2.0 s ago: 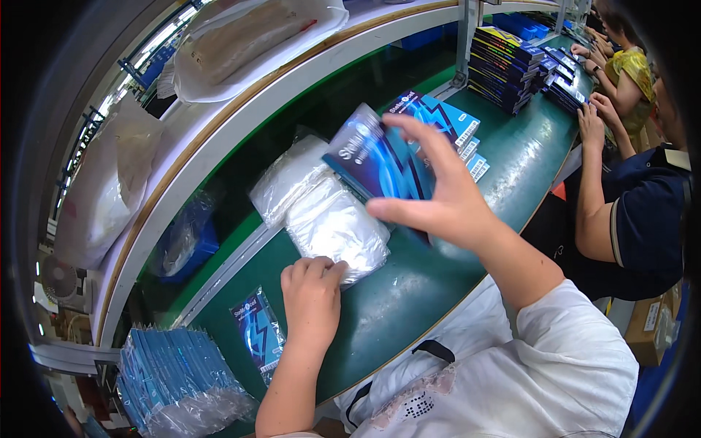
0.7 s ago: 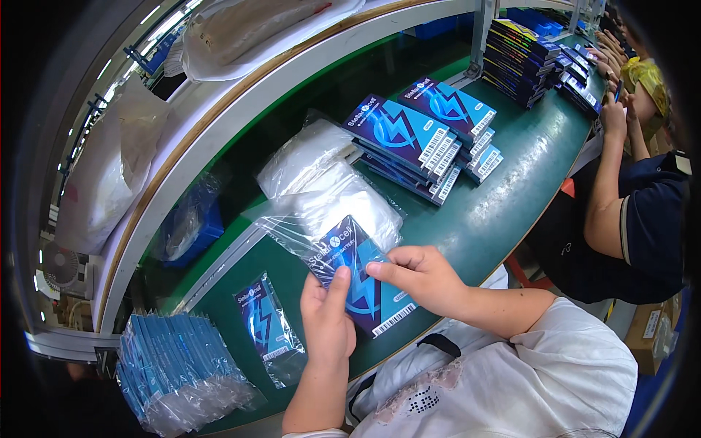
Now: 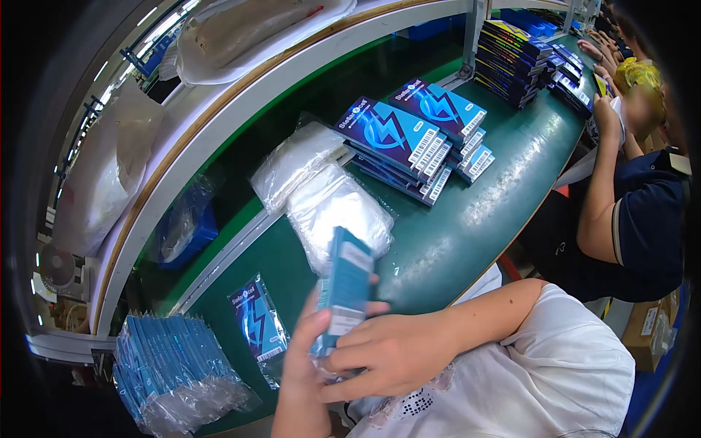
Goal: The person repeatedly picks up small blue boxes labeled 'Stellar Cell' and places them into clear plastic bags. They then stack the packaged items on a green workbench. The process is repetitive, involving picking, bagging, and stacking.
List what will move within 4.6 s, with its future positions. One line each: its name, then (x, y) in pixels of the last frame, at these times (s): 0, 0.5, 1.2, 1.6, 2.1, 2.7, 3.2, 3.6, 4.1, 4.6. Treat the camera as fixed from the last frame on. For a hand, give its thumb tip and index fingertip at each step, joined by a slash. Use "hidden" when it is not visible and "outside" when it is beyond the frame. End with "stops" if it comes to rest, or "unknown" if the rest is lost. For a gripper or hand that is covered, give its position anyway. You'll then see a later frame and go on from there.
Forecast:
blue Stellar Cell box: (345, 290) (254, 313) (262, 316) (262, 316) (262, 316) (262, 316) (262, 316) hidden hidden hidden
clear plastic bag: (340, 301) (260, 321) (262, 327) (262, 327) (262, 327) (262, 327) (262, 327) hidden hidden hidden
blue Stellar Cell box: (390, 134) (385, 132) (424, 265) (386, 288) (381, 271) (347, 229) (283, 284) (253, 309) (253, 319) (253, 319)
clear plastic bag: hidden hidden (341, 215) (343, 214) (348, 224) (352, 230) (295, 299) (260, 320) (258, 326) (258, 326)
blue Stellar Cell box: hidden hidden (400, 137) (400, 137) (400, 137) (400, 137) (400, 137) (392, 144) (418, 220) (379, 282)
left hand: (315, 305)/(350, 277) (278, 324)/(236, 304) (333, 261)/(335, 248) (331, 269)/(332, 258) (334, 277)/(324, 258) (353, 297)/(367, 268) (299, 321)/(268, 283) (278, 309)/(237, 290) (333, 260)/(334, 242) (329, 261)/(327, 250)
right hand: (360, 395)/(333, 396) (376, 150)/(375, 110) (415, 234)/(395, 251) (387, 272)/(358, 248) (384, 258)/(382, 244) (379, 282)/(366, 222) (351, 334)/(325, 310) (387, 170)/(384, 131) (416, 216)/(393, 196) (379, 266)/(351, 242)

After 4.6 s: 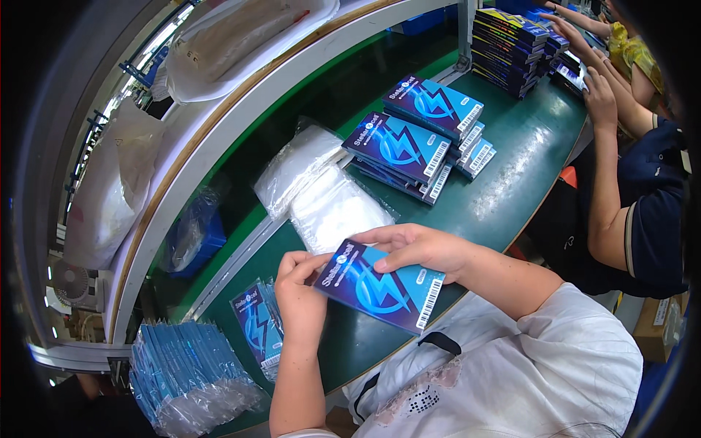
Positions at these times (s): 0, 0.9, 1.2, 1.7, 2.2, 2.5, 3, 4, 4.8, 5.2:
blue Stellar Cell box: (379, 285) (337, 286) (422, 268) (253, 322) stops
clear plastic bag: (340, 219) (321, 278) (416, 277) (262, 332) (257, 335) stops
blue Stellar Cell box: (395, 146) (395, 146) (395, 146) (395, 146) (383, 146) (383, 185) (379, 296) (364, 261) (419, 290) (229, 317)
clear plastic bag: hidden hidden hidden hidden hidden (339, 227) (341, 216) (348, 225) (406, 299) (232, 324)
left hand: (331, 264)/(329, 254) (317, 297)/(320, 271) (341, 311)/(392, 289) (279, 324)/(229, 305) (337, 280)/(331, 260) (326, 268)/(331, 251) (326, 254)/(326, 245) (316, 264)/(303, 253) (331, 292)/(387, 272) (248, 341)/(212, 308)
right hand: (378, 269)/(352, 245) (373, 335)/(346, 266) (405, 305)/(373, 297) (375, 342)/(333, 322) (383, 177)/(384, 132) (387, 217)/(381, 166) (377, 271)/(350, 254) (364, 250)/(373, 251) (362, 345)/(350, 347) (355, 169)/(355, 123)

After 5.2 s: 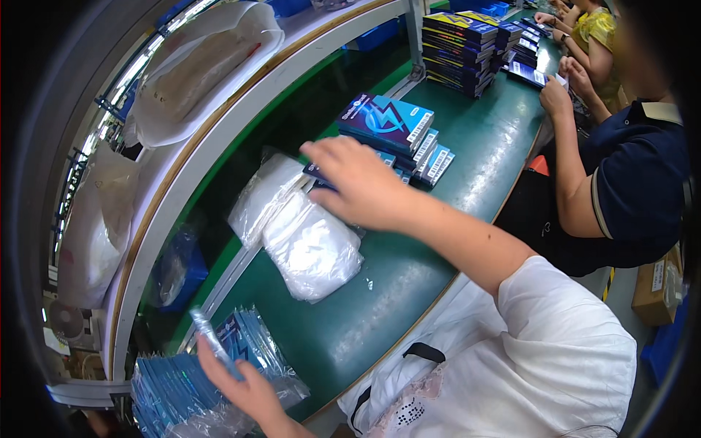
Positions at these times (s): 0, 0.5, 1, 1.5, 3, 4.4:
blue Stellar Cell box: (217, 344) (237, 350) (237, 350) (237, 350) hidden hidden
clear plastic bag: (221, 350) (243, 359) (243, 359) (243, 359) hidden hidden
blue Stellar Cell box: (345, 173) (345, 186) (389, 283) (365, 268) (217, 336) (233, 350)
clear plastic bag: hidden (310, 244) (301, 256) (300, 247) (222, 345) (238, 359)
blue Stellar Cell box: hidden (340, 169) (340, 169) (340, 169) (340, 169) (358, 304)
left hand: (237, 365)/(200, 337) (313, 294)/(310, 277) (303, 268)/(300, 260) (296, 268)/(293, 263) (244, 354)/(211, 339) (304, 278)/(300, 270)
right hand: (315, 193)/(309, 150) (347, 209)/(342, 169) (368, 271)/(343, 257) (347, 258)/(330, 241) (343, 293)/(317, 287) (349, 276)/(328, 266)

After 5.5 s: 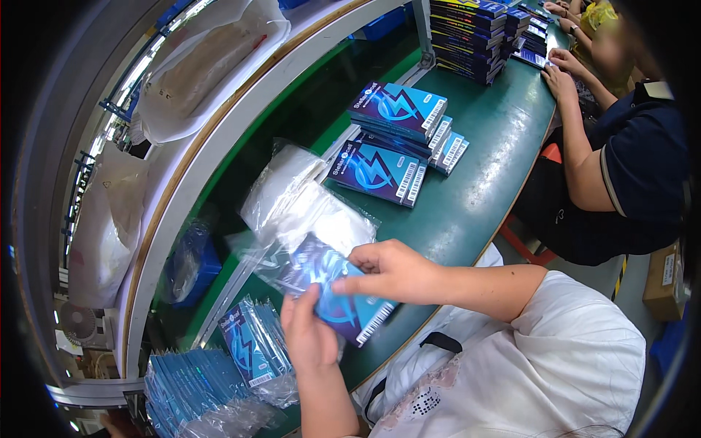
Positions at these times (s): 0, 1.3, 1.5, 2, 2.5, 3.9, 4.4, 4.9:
blue Stellar Cell box: (334, 290) (239, 344) (239, 344) (239, 344) (239, 344) hidden hidden hidden
clear plastic bag: (301, 274) (244, 352) (244, 352) (244, 352) (244, 352) hidden hidden hidden
blue Stellar Cell box: (377, 172) (374, 176) (379, 191) (385, 303) (375, 286) (211, 344) (233, 349) (236, 356)
clear plastic bag: hidden hidden (324, 233) (324, 235) (324, 240) (217, 351) (238, 357) (241, 364)
blue Stellar Cell box: hidden hidden (369, 208) (402, 220) stops
left hand: (311, 287)/(307, 267) (308, 319)/(284, 295) (336, 292)/(339, 275) (320, 278)/(317, 271) (310, 286)/(308, 277) (237, 376)/(199, 355) (255, 344)/(214, 335) (342, 316)/(326, 297)
right hand: (341, 293)/(349, 281) (375, 207)/(373, 162) (389, 227)/(377, 184) (379, 276)/(358, 280) (367, 264)/(354, 243) (373, 225)/(358, 144) (397, 143)/(377, 84) (370, 130)/(372, 80)

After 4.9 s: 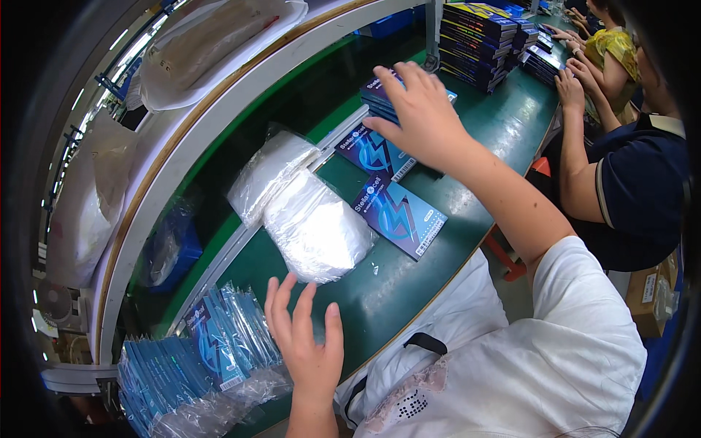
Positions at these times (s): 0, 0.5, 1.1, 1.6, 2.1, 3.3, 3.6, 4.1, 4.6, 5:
blue Stellar Cell box: (400, 216) (398, 209) (396, 299) (379, 284) (336, 288) (206, 347) stops
clear plastic bag: hidden (318, 223) (318, 227) (316, 231) (315, 258) (211, 355) stops
blue Stellar Cell box: (375, 153) (375, 153) (375, 153) (375, 153) (375, 153) (395, 204) (400, 203) (399, 273) (382, 294) (352, 276)
left hand: (329, 309)/(314, 288) (325, 277)/(328, 265) (321, 271)/(320, 262) (317, 281)/(313, 269) (315, 291)/(309, 268) (226, 356)/(199, 338) (335, 296)/(334, 278) (328, 276)/(327, 261) (319, 279)/(314, 270) (309, 288)/(307, 280)
right hand: (372, 122)/(380, 73) (403, 237)/(400, 181) (393, 276)/(367, 267) (374, 266)/(359, 246) (349, 298)/(352, 287) (387, 226)/(389, 175) (400, 228)/(409, 177) (411, 254)/(380, 238) (386, 280)/(350, 256) (356, 264)/(352, 245)

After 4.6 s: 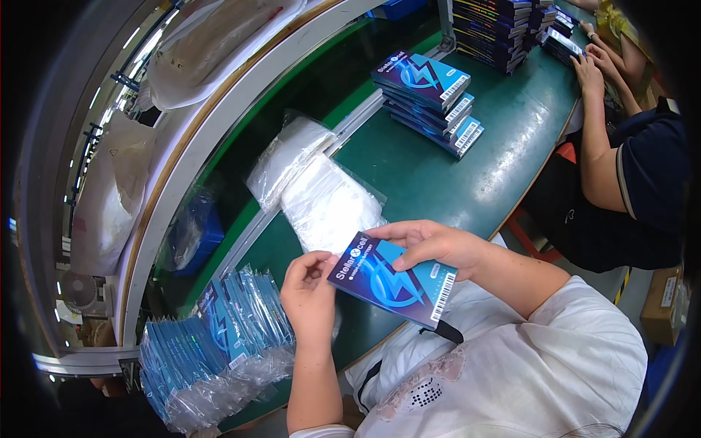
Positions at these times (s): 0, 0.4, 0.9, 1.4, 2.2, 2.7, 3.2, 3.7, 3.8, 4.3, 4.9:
blue Stellar Cell box: (225, 324) (225, 324) (225, 324) (225, 324) (219, 326) (206, 332) (204, 343) stops
clear plastic bag: (229, 334) (229, 334) (229, 334) (229, 334) (225, 334) (213, 339) (209, 352) stops
blue Stellar Cell box: (392, 279) (363, 260) (313, 252) (413, 224) hidden hidden hidden hidden hidden hidden hidden
clear plastic bag: (331, 210) (333, 218) (299, 239) (404, 243) hidden hidden hidden hidden hidden hidden hidden
blue Stellar Cell box: (421, 76) (421, 76) (421, 76) (421, 76) (421, 76) (421, 76) (421, 76) (403, 89) (387, 109) (419, 88) (397, 291)
stack of blue Stellar Cell boxes: (430, 113) (430, 113) (430, 113) (430, 113) (430, 113) (430, 113) (430, 113) (420, 127) (407, 146) (394, 150) (394, 150)
left hand: (333, 262)/(328, 253) (323, 270)/(321, 263) (291, 251)/(292, 232) (319, 275)/(360, 244) (240, 337)/(219, 319) (226, 337)/(203, 325) (301, 330)/(288, 312) (371, 283)/(380, 260) (364, 280)/(371, 259) (361, 271)/(356, 258) (347, 274)/(343, 263)
right hand: (397, 265)/(365, 239) (369, 248)/(366, 229) (330, 269)/(326, 229) (376, 267)/(349, 263) (254, 317)/(261, 297) (238, 319)/(244, 309) (305, 221)/(298, 183) (415, 85)/(413, 95) (399, 104)/(399, 112) (457, 92)/(435, 79) (410, 278)/(377, 250)

